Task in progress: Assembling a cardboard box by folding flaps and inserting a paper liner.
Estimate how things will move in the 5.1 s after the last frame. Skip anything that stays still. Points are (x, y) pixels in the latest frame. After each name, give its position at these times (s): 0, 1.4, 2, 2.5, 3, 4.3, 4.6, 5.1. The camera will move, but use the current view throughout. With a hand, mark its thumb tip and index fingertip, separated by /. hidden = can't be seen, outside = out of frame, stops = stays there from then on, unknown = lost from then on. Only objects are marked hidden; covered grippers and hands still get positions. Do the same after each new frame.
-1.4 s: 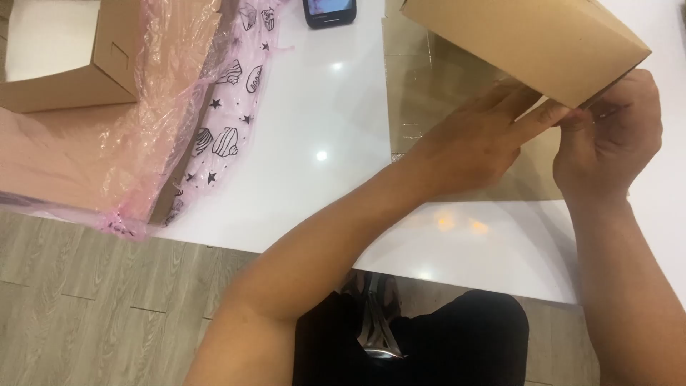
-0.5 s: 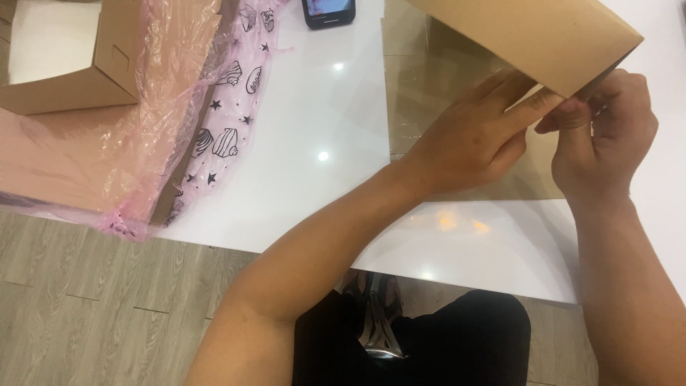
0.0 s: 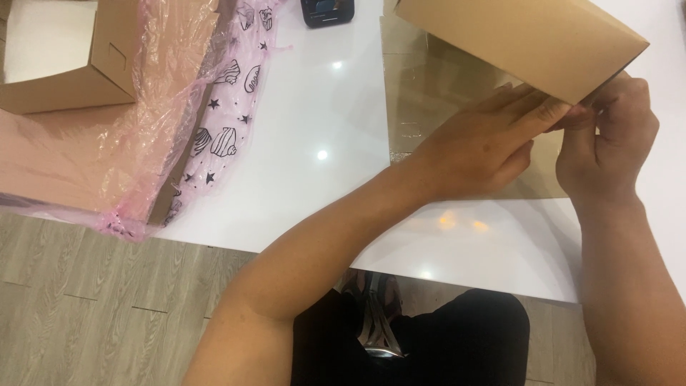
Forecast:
brown cardboard box with window lid: (517, 45) (510, 53) (503, 43) (543, 34) (533, 63) (512, 90) (509, 92) (505, 95)
left hand: (526, 140)/(582, 93) (523, 142)/(561, 129) (553, 111)/(554, 96) (462, 20)/(469, 1) (504, 40)/outside (463, 52)/(429, 16) (450, 45)/(440, 8) (438, 40)/outside
right hand: (582, 92)/(588, 105) (548, 114)/(568, 114) (545, 84)/(604, 34) outside outside (596, 57)/(622, 24) (612, 61)/(605, 25) (610, 76)/(609, 19)

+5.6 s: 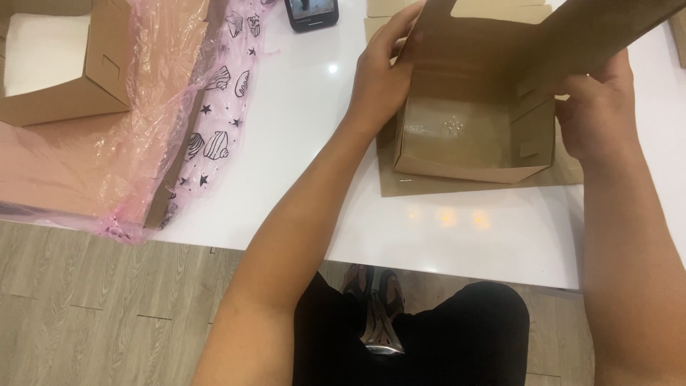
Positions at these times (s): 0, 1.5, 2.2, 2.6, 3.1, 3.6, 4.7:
brown cardboard box with window lid: (480, 91) (499, 86) (501, 74) (491, 74) (479, 67) (487, 60) (487, 58)
left hand: (419, 30)/(429, 1) (363, 75)/(419, 9) (415, 10)/(445, 13) (429, 39)/(416, 6) (418, 10)/outside (445, 33)/(442, 1) (454, 46)/outside
right hand: (560, 89)/(566, 36) (545, 70)/(550, 33) (661, 23)/(571, 18) (570, 48)/(575, 24) (502, 112)/(536, 7) (522, 89)/(563, 24) (536, 91)/(562, 16)

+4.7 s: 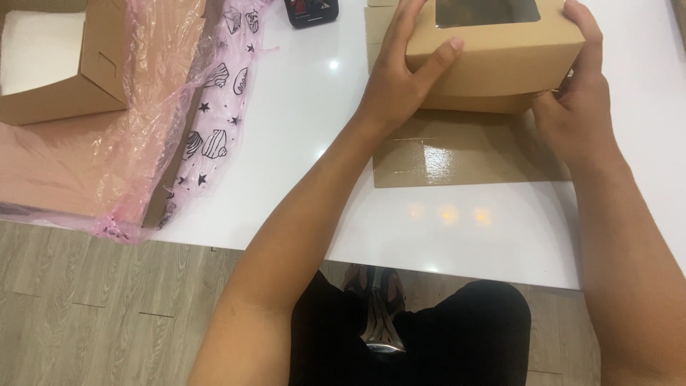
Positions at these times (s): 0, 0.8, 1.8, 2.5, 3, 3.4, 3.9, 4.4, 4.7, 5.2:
brown cardboard box with window lid: (489, 54) (490, 56) (484, 58) (479, 54) (478, 51) (484, 53) (504, 54) (511, 62) (506, 66) (503, 87)
left hand: (455, 42)/outside (459, 40)/(436, 5) (453, 38)/(432, 5) (454, 51)/(433, 4) (455, 54)/(435, 2) (464, 53)/outside (467, 98)/outside (434, 64)/outside (441, 50)/outside (448, 55)/outside
right hand: (539, 87)/(566, 9) (553, 89)/(561, 10) (541, 96)/(553, 16) (516, 89)/(537, 34) (497, 109)/(530, 34) (510, 90)/(560, 6) (548, 58)/outside (568, 58)/outside (545, 69)/outside (548, 102)/(575, 10)

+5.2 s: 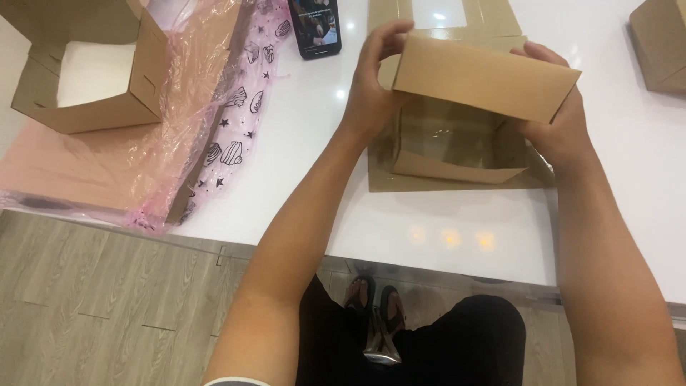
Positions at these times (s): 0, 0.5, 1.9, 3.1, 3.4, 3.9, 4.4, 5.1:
brown cardboard box with window lid: (474, 107) (461, 121) (456, 119) (470, 84) (479, 96) (470, 119) (467, 113) (462, 115)
white paper liner sheet: (94, 73) (94, 73) (97, 68) (539, 212) (509, 133) (480, 126) (479, 125) (453, 143)
left hand: (428, 81)/(409, 26) (437, 74)/(429, 51) (122, 90)/(62, 63) (454, 200)/(472, 122) (462, 126)/(483, 58) (407, 119)/(442, 95) (445, 132)/(469, 124) (477, 194)/(458, 170)
right hand: (513, 120)/(528, 48) (527, 80)/(518, 58) (508, 89)/(517, 68) (509, 87)/(522, 62) (507, 53)/(523, 27) (518, 73)/(530, 52) (519, 77)/(531, 56) (518, 77)/(527, 59)

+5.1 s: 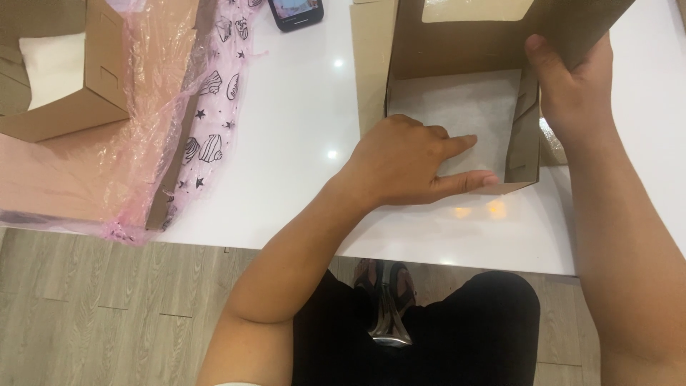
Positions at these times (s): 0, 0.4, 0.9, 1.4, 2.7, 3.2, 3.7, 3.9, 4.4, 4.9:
brown cardboard box with window lid: (466, 86) (466, 90) (470, 83) (467, 82) (450, 77) (471, 110) (463, 99) (465, 100) (446, 96) (463, 79)
white paper liner sheet: (456, 123) (450, 126) (456, 109) (449, 108) (431, 101) (451, 178) (435, 146) (436, 144) (429, 127) (434, 106)
left hand: (485, 184)/(463, 151) (378, 70)/(396, 35) (380, 26)/outside (370, 27)/outside (375, 41)/outside (381, 54)/(407, 15) (386, 37)/(408, 15) (414, 107)/(395, 2) (362, 28)/(374, 8) (381, 66)/(379, 6)
right hand: (534, 35)/(545, 11) (544, 36)/outside (573, 19)/outside (558, 38)/outside (559, 29)/(558, 13) (567, 56)/(564, 67) (563, 54)/(562, 37) (571, 38)/(580, 31) (533, 53)/(569, 23) (504, 64)/(533, 22)

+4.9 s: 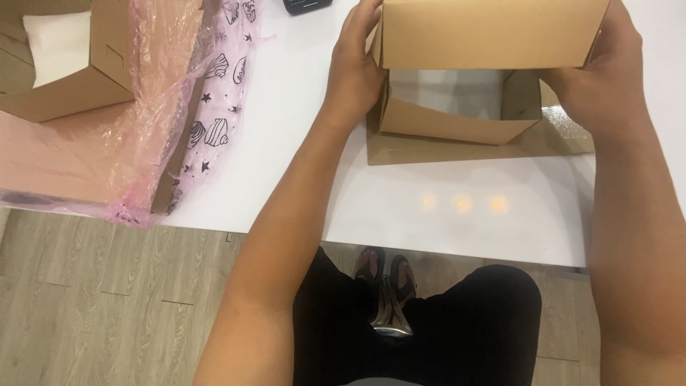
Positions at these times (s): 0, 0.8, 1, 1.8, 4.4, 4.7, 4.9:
brown cardboard box with window lid: (477, 66) (470, 63) (477, 61) (461, 48) outside stops
white paper liner sheet: (448, 92) hidden hidden (449, 67) hidden hidden hidden
left hand: (393, 51)/outside outside (399, 2)/outside (412, 22)/outside (410, 69)/(398, 34) (385, 42)/(377, 26) (354, 43)/(336, 12)
right hand: (520, 50)/(553, 6) (546, 33)/outside (577, 10)/outside (553, 17)/outside unknown

